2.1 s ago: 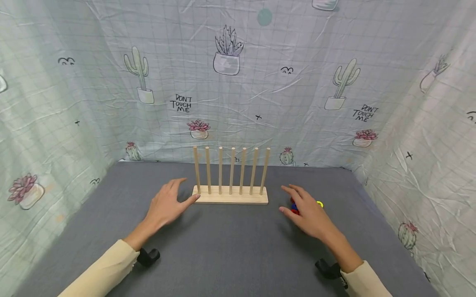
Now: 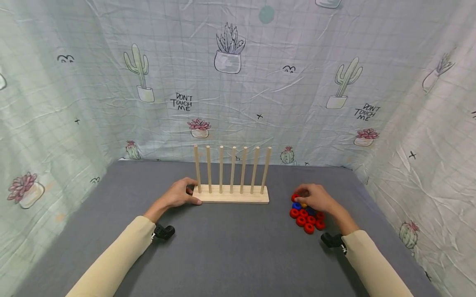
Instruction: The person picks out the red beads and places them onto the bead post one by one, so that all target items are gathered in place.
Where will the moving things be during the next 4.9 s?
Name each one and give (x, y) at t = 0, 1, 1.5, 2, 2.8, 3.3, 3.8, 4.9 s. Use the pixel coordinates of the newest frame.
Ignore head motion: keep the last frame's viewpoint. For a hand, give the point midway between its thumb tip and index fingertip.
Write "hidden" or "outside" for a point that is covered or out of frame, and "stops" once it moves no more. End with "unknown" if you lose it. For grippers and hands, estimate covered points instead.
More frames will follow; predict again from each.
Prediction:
red ring bead: (295, 197) (296, 196) (297, 189) (293, 185) (280, 180) (273, 176) (265, 172) (244, 159)
right hand: (293, 197) (294, 197) (295, 190) (291, 185) (278, 181) (271, 179) (262, 175) (240, 161)

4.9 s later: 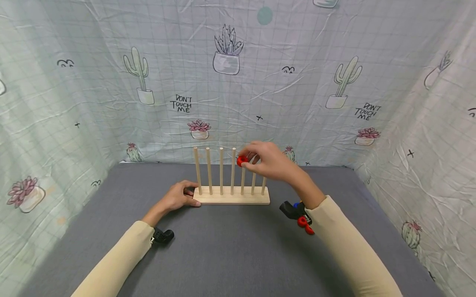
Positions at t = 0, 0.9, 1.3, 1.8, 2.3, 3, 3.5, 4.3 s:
red ring bead: (242, 161) (217, 151) (206, 149) (200, 142) (197, 143) (195, 144) (195, 148) (200, 192)
right hand: (239, 163) (214, 152) (204, 149) (197, 141) (193, 143) (190, 144) (191, 146) (193, 147)

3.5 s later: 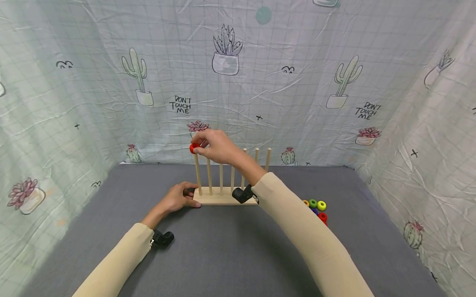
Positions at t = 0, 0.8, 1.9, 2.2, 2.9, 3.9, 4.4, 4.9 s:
red ring bead: (195, 148) (200, 193) stops
right hand: (191, 148) (192, 148) (223, 151) (240, 161) (278, 186) (318, 212) (321, 217) (321, 219)

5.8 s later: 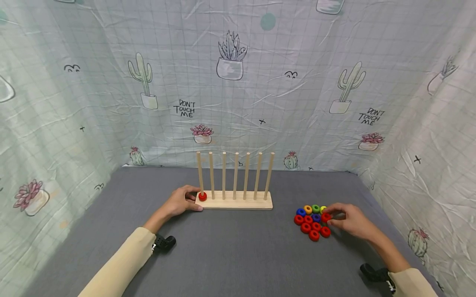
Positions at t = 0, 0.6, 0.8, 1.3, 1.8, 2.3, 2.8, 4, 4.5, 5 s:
red ring bead: (326, 217) (314, 207) (308, 205) (296, 199) (286, 195) (278, 191) (269, 188) (245, 181) (233, 172) (221, 165)
right hand: (324, 219) (312, 208) (307, 206) (294, 200) (284, 197) (275, 193) (266, 191) (244, 183) (231, 175) (219, 166)

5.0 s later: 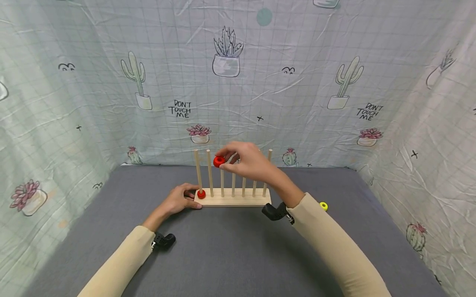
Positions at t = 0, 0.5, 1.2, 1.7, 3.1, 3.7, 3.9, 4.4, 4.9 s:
red ring bead: (219, 162) (210, 155) (202, 148) (199, 147) (196, 150) (201, 190) stops
right hand: (217, 163) (207, 157) (199, 151) (195, 149) (192, 151) (195, 152) (196, 152) (204, 151) (217, 150)

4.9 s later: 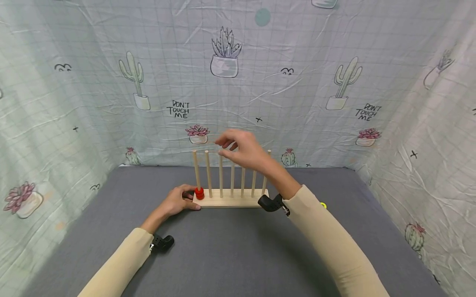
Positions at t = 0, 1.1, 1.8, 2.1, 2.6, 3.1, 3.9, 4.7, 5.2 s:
right hand: (215, 149) (247, 181) (268, 190) (277, 195) (293, 204) (306, 211) (318, 224) (320, 229) (321, 224)

